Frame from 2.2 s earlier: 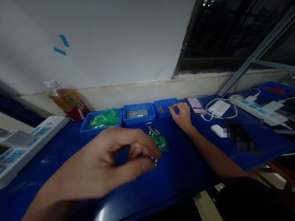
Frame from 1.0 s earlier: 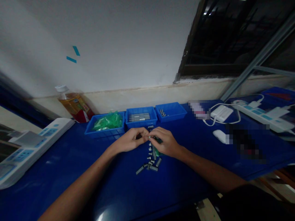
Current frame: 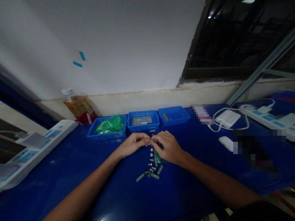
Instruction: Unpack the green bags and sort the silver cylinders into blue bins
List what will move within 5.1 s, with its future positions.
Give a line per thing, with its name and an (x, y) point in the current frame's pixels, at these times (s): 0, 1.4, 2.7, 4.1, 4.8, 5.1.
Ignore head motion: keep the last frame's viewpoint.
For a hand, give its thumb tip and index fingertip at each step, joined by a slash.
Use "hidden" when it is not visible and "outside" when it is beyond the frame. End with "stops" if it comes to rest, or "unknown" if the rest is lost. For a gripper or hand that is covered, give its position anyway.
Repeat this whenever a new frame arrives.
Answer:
left hand: (151, 140)/(151, 143) (149, 140)/(151, 142) (151, 144)/(150, 133) (152, 145)/(153, 144) (152, 141)/(152, 143) (152, 138)/(149, 149)
right hand: (152, 142)/(152, 142) (163, 128)/(163, 128) (153, 145)/(151, 145) (169, 110)/(172, 114) (155, 144)/(153, 141) (153, 141)/(153, 143)

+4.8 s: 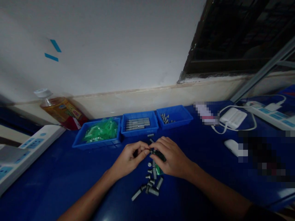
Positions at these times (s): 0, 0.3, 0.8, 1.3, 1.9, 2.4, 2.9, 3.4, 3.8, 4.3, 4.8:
small silver screw: hidden hidden hidden hidden hidden (154, 154) (148, 145) (171, 117) hidden hidden hidden
left hand: (149, 151)/(150, 152) (149, 149)/(147, 160) (150, 151)/(154, 146) (147, 149)/(145, 149) (149, 151)/(151, 143) (152, 158)/(154, 154) (147, 147)/(145, 144) (153, 153)/(157, 146) (152, 150)/(154, 149) (152, 150)/(148, 140) (151, 149)/(151, 148)
right hand: (153, 154)/(151, 150) (151, 152)/(151, 154) (175, 114)/(177, 116) (156, 149)/(154, 146) (164, 132)/(162, 131) (177, 118)/(177, 119) (152, 148)/(150, 145) (171, 118)/(173, 120) (168, 121)/(168, 121) (152, 152)/(151, 151) (155, 146)/(152, 145)

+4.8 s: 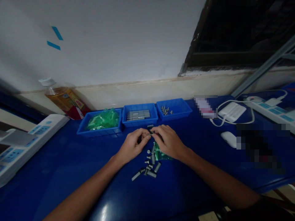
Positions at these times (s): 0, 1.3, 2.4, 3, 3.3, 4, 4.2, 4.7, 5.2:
small silver screw: (148, 152) (148, 140) (149, 140) (151, 132) (178, 105) hidden hidden hidden hidden
left hand: (150, 137)/(150, 137) (149, 139)/(150, 139) (149, 143)/(149, 141) (149, 140)/(151, 137) (146, 138)/(153, 131) (148, 138)/(149, 138) (151, 128)/(152, 131) (157, 132)/(158, 127) (156, 129)/(155, 137)
right hand: (154, 134)/(151, 134) (171, 121)/(170, 123) (150, 139)/(154, 145) (155, 132)/(155, 133) (179, 105)/(179, 106) (172, 104)/(170, 104) (163, 129)/(161, 124) (160, 133)/(161, 134) (160, 136)/(159, 135)

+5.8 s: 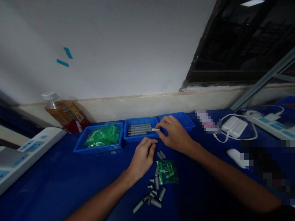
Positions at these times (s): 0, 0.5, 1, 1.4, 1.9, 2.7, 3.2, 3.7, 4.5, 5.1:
silver cylinder: (159, 156) (160, 154) (160, 152) (161, 152) (160, 155) (161, 152) (147, 126) hidden hidden hidden
silver cylinder: (153, 142) (153, 142) (153, 142) (153, 142) hidden hidden hidden hidden hidden (155, 148)
left hand: (155, 145)/(160, 144) (160, 152)/(164, 152) (160, 152)/(162, 152) (154, 156)/(161, 152) (159, 152)/(158, 152) (160, 152)/(160, 152) (153, 149)/(152, 148) (155, 151)/(155, 150) (154, 147)/(154, 148) (158, 153)/(158, 149)
right hand: (158, 132)/(156, 131) (151, 132)/(151, 130) (156, 132)/(158, 134) (166, 153)/(166, 153) (163, 157)/(163, 156) (163, 155)/(163, 153) (148, 126)/(146, 125) (133, 126)/(129, 126) (151, 136)/(148, 135) (161, 150)/(160, 153)

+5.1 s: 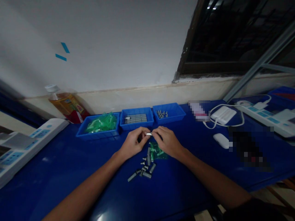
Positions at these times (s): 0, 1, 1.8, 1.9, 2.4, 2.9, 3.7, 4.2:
small green plastic bag: (158, 152) (158, 152) (158, 152) (158, 152) (158, 152) (158, 152) (153, 144) (153, 137)
silver cylinder: (148, 134) (129, 111) hidden hidden hidden hidden hidden hidden
silver cylinder: hidden (156, 134) (150, 138) (149, 139) (142, 124) (133, 116) hidden hidden
left hand: (150, 136)/(150, 134) (128, 113)/(131, 113) (150, 140)/(151, 137) (150, 141)/(152, 138) (141, 131)/(144, 133) (146, 137)/(146, 139) (148, 142)/(151, 133) (147, 145)/(154, 142)
right hand: (153, 134)/(152, 137) (153, 135)/(152, 136) (152, 138)/(154, 137) (151, 138)/(153, 138) (144, 124)/(144, 124) (134, 117)/(136, 116) (155, 134)/(153, 131) (154, 129)/(155, 135)

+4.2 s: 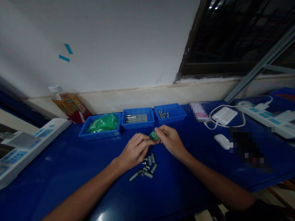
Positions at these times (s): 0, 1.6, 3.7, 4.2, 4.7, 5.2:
small green plastic bag: (154, 137) (116, 120) hidden hidden hidden hidden
left hand: (148, 145)/(155, 143) (114, 122)/(114, 112) unknown
right hand: (156, 130)/(157, 136) (152, 142)/(148, 142) unknown

